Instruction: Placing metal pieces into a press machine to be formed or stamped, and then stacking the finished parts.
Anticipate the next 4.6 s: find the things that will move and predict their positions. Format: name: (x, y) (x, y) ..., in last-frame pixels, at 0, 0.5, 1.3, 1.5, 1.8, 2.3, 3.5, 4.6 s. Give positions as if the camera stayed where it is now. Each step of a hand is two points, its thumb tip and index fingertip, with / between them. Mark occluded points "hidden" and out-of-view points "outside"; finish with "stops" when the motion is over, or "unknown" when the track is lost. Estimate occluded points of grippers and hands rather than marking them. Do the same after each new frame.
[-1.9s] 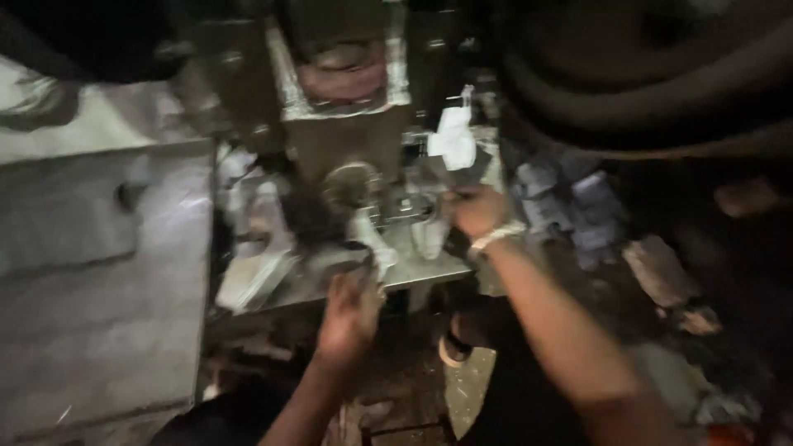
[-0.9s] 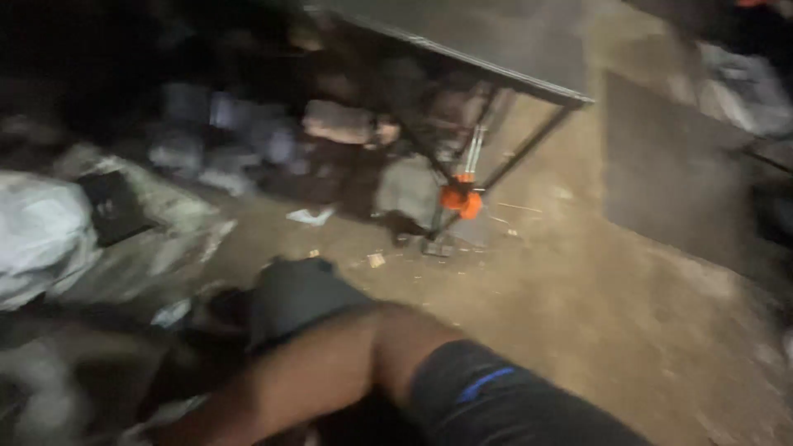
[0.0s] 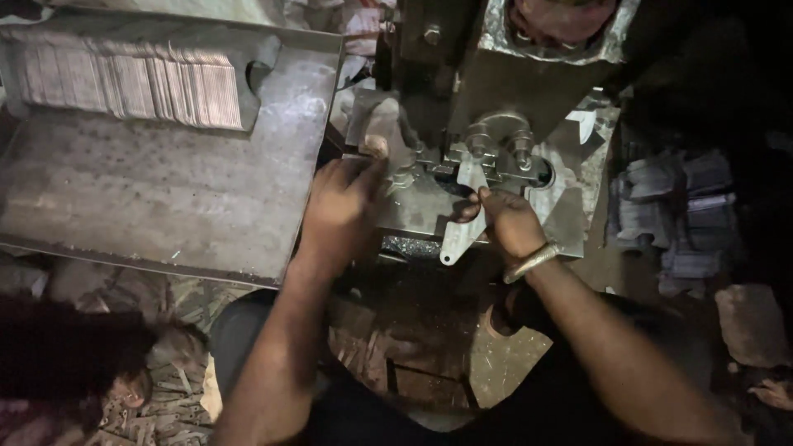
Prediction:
flat notched metal plate: (471, 208) (546, 206) (549, 173) (549, 173) (549, 173) (549, 173) hidden hidden
flat notched metal plate: (388, 146) (476, 200) (470, 196) (463, 195) (464, 234) (465, 199) (544, 175) (550, 173)
flat notched metal plate: hidden (375, 155) (375, 155) (375, 155) (375, 155) (370, 132) (477, 197) (470, 209)
flat notched metal plate: hidden hidden hidden hidden hidden hidden (374, 158) (373, 138)
left hand: (382, 190)/(381, 166) (471, 245)/(471, 220) (470, 238)/(469, 210) (467, 240)/(463, 218) (415, 222)/(408, 184) (363, 183)/(362, 149) (470, 243)/(469, 212) (369, 182)/(363, 155)
right hand: (481, 192)/(469, 204) (559, 202)/(557, 205) (503, 215)/(493, 191) (474, 235)/(463, 198) (481, 235)/(473, 228) (475, 175)/(465, 188) (559, 165)/(568, 160) (481, 188)/(469, 199)

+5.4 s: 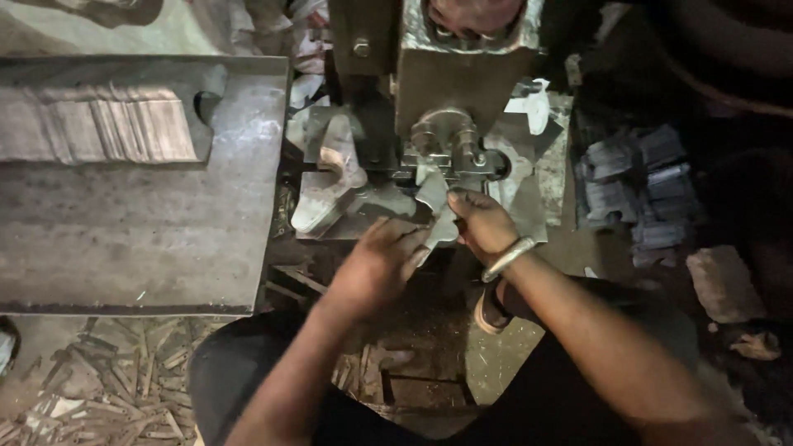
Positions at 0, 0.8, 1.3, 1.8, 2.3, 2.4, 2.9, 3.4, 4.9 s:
flat notched metal plate: (444, 213) (512, 178) (518, 176) (518, 176) (518, 176) (518, 176) hidden hidden hidden
flat notched metal plate: (436, 216) (442, 208) (435, 204) (440, 228) (434, 219) (434, 221) (508, 213) (510, 178) (519, 173)
flat notched metal plate: (337, 173) (337, 173) (337, 173) (337, 173) (347, 157) (355, 167) (447, 210) (444, 202) (437, 213)
flat notched metal plate: hidden hidden hidden hidden hidden hidden (342, 177) (342, 177) (341, 159)
left hand: (412, 259)/(425, 228) (442, 250)/(439, 225) (436, 248)/(434, 227) (341, 208)/(338, 180) (341, 207)/(341, 177) (352, 216)/(357, 188) (442, 249)/(441, 223) (444, 247)/(441, 218) (348, 207)/(341, 180)
right hand: (452, 196)/(450, 208) (527, 165)/(540, 158) (445, 239)/(429, 206) (453, 209)/(440, 218) (444, 197)/(433, 206) (446, 198)/(435, 206) (512, 198)/(512, 202) (515, 159)/(526, 150) (446, 187)/(437, 201)

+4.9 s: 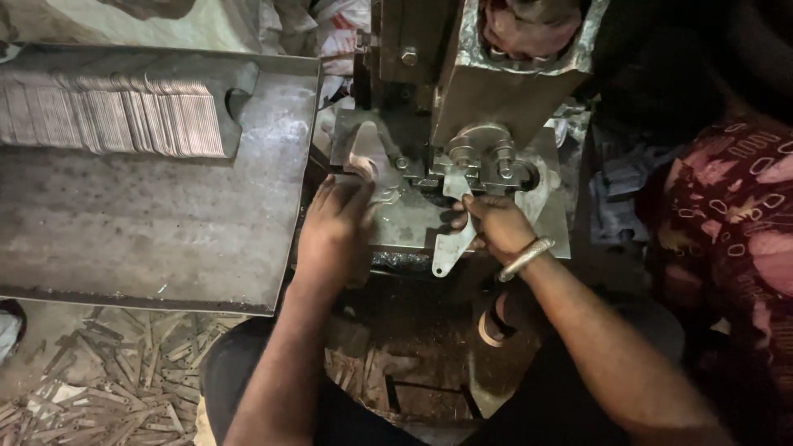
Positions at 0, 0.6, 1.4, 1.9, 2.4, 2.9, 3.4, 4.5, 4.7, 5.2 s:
flat notched metal plate: (458, 223) (534, 221) (540, 184) (540, 184) (540, 184) (540, 184) hidden hidden hidden hidden
flat notched metal plate: (370, 164) (467, 212) (466, 209) (449, 230) (462, 223) (454, 235) (539, 191) stops
flat notched metal plate: hidden (366, 179) (366, 179) (366, 179) (371, 165) (439, 215) (467, 214) (445, 236) (462, 230) (457, 222)
flat notched metal plate: hidden hidden hidden hidden hidden (366, 185) (366, 185) (366, 185) (366, 185) (365, 168)
left hand: (374, 213)/(370, 185) (462, 258)/(462, 233) (470, 256)/(468, 228) (437, 255)/(430, 219) (368, 212)/(364, 180) (423, 261)/(430, 233) (466, 257)/(461, 230) (439, 251)/(432, 214) (370, 200)/(363, 177) (367, 210)/(363, 185)
right hand: (468, 198)/(457, 210) (543, 206)/(538, 208) (496, 225)/(473, 207) (472, 243)/(463, 235) (470, 197)/(462, 208) (468, 203)/(463, 213) (556, 175)/(563, 176) (471, 245)/(464, 232) (470, 218)/(461, 229) (469, 203)/(458, 211)

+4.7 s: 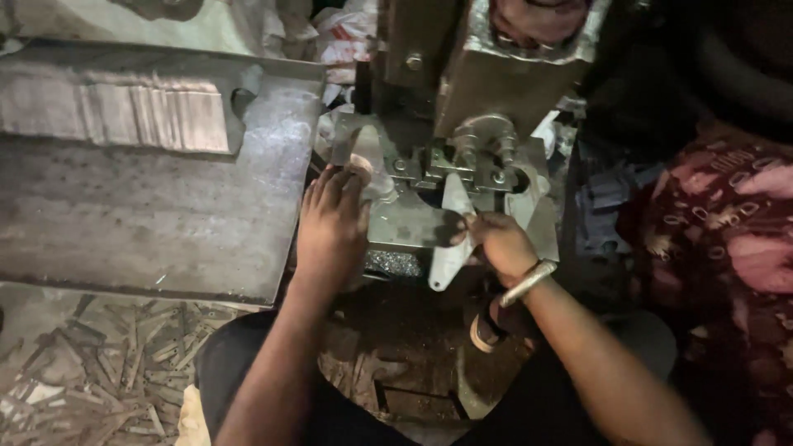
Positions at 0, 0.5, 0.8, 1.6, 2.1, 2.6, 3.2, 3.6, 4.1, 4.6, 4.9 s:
flat notched metal plate: (456, 230) (451, 224) (452, 227) (525, 194) (533, 188) (533, 188) (533, 188) (533, 188) hidden hidden hidden
flat notched metal plate: (370, 167) (364, 163) (418, 203) (464, 217) (458, 213) (455, 232) (451, 222) (468, 246) (530, 198) (538, 188) (538, 188)
flat notched metal plate: hidden hidden (368, 177) (368, 177) (368, 177) (368, 177) (370, 163) (464, 217) (465, 214) (466, 214) (462, 220)
left hand: (367, 197)/(361, 175) (364, 208)/(361, 184) (394, 237)/(407, 207) (461, 259)/(461, 232) (460, 258)/(460, 230) (372, 206)/(367, 180) (370, 209)/(372, 184) (443, 257)/(450, 232) (460, 258)/(458, 230) (462, 258)/(461, 230) (459, 263)/(454, 230)
right hand: (464, 219)/(455, 229) (463, 205)/(453, 213) (464, 206)/(458, 212) (532, 178)/(547, 176) (482, 235)/(461, 217) (464, 216)/(455, 227) (463, 202)/(450, 211) (482, 215)/(477, 220) (542, 177)/(548, 181) (514, 212)/(505, 196) (469, 257)/(460, 234)

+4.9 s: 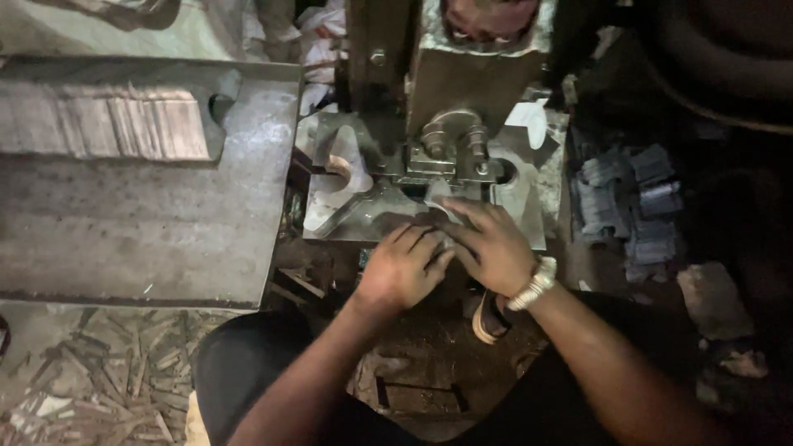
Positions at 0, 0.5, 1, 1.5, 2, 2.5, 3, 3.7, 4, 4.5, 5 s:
flat notched metal plate: (441, 213) (436, 221) (438, 219) (508, 218) (522, 198) (520, 182) (520, 182) (520, 182) (520, 182) (520, 182) hidden
flat notched metal plate: (346, 177) (346, 177) (353, 164) (446, 208) (452, 210) (448, 209) (451, 231) (441, 226) (437, 219) (438, 216) (499, 223)
flat notched metal plate: hidden hidden hidden (348, 177) (348, 177) (348, 177) (348, 177) (348, 177) (349, 175) (352, 167) (449, 207)
left hand: (445, 257)/(438, 224) (345, 209)/(341, 178) (363, 207)/(362, 191) (442, 246)/(441, 225) (445, 249)/(444, 228) (445, 247)/(444, 225) (449, 263)/(450, 243) (346, 203)/(335, 180) (354, 213)/(341, 183) (351, 205)/(350, 182) (444, 248)/(445, 224)
right hand: (456, 251)/(445, 227) (449, 199)/(440, 209) (451, 195)/(440, 203) (522, 208)/(520, 204) (532, 168)/(545, 165) (484, 213)/(541, 180) (481, 241)/(498, 190) (452, 208)/(442, 217) (450, 198)/(441, 207) (451, 198)/(440, 206) (517, 221)/(512, 216)

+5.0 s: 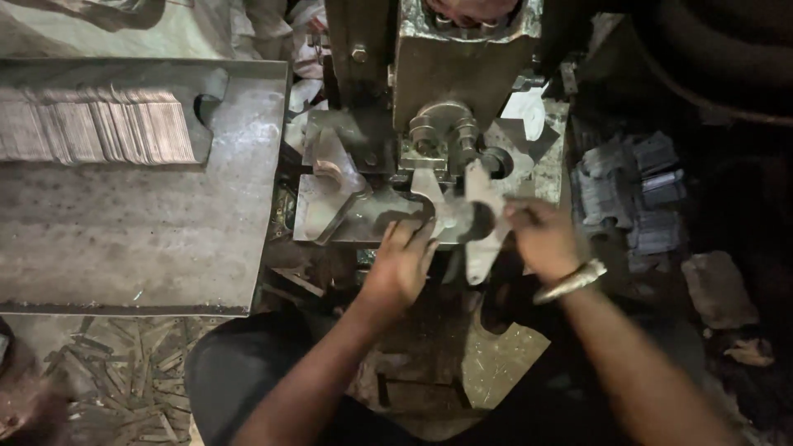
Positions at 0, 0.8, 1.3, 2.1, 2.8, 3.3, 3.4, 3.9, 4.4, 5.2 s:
flat notched metal plate: (488, 221) (519, 180) (519, 180) (519, 180) hidden hidden hidden hidden hidden hidden
flat notched metal plate: (436, 207) (444, 203) (418, 234) (437, 223) (528, 200) (523, 182) (523, 182) (523, 182) (523, 182) hidden
flat notched metal plate: (332, 181) (332, 181) (332, 181) (354, 179) (445, 209) (448, 209) (449, 213) (428, 240) (437, 220) (491, 224)
flat notched metal plate: hidden hidden hidden hidden (345, 187) (345, 187) (345, 187) (345, 187) (334, 176) (441, 207)
left hand: (435, 248)/(434, 223) (444, 242)/(441, 217) (404, 254)/(394, 215) (362, 220)/(357, 194) (447, 253)/(447, 225) (449, 253)/(447, 225) (450, 254)/(449, 226) (418, 258)/(414, 213) (345, 217)/(337, 187) (439, 250)/(438, 224)
right hand: (507, 217)/(503, 212) (487, 214)/(479, 198) (444, 256)/(442, 253) (448, 195)/(439, 208) (545, 174)/(549, 170) (509, 197)/(514, 185) (485, 225)/(477, 202) (454, 256)/(452, 249) (443, 197)/(436, 208) (502, 211)/(507, 207)

